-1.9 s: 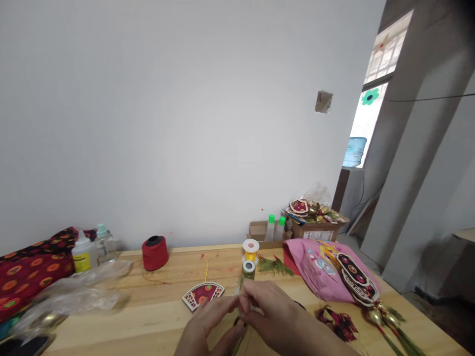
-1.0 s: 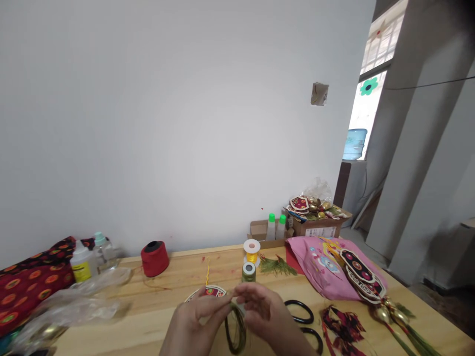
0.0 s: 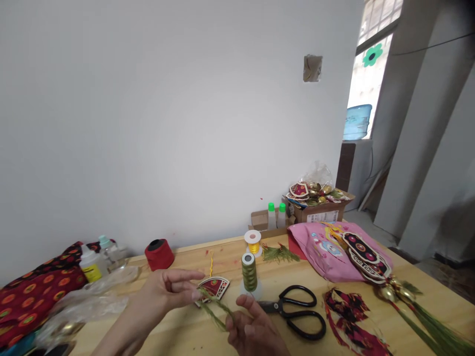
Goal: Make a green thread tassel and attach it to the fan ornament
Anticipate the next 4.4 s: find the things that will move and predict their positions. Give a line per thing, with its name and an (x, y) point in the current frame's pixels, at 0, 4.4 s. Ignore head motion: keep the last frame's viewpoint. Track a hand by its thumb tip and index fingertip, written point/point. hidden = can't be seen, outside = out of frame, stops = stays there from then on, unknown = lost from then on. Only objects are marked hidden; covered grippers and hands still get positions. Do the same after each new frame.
green thread bundle: (215, 311) (191, 299)
black scissors: (291, 311) (296, 295)
left hand: (206, 288)/(207, 276) (188, 284)/(190, 281)
right hand: (243, 335)/(234, 306) (301, 297)/(295, 282)

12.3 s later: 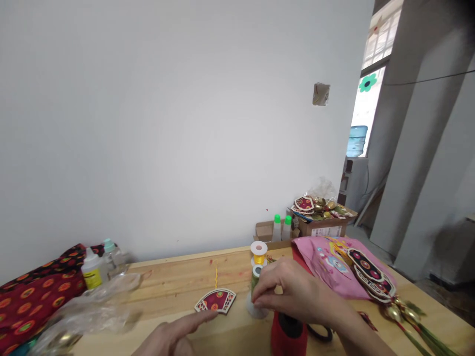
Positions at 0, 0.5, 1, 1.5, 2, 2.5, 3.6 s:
green thread bundle: hidden hidden outside (185, 314) (224, 335) (222, 347) (236, 347)
right hand: (256, 302)/(251, 306) (236, 299)/(230, 304) (250, 278)/(247, 279) (250, 286)/(244, 288) (270, 310)/(268, 314) (281, 223)/(286, 225) (239, 342)/(227, 342)

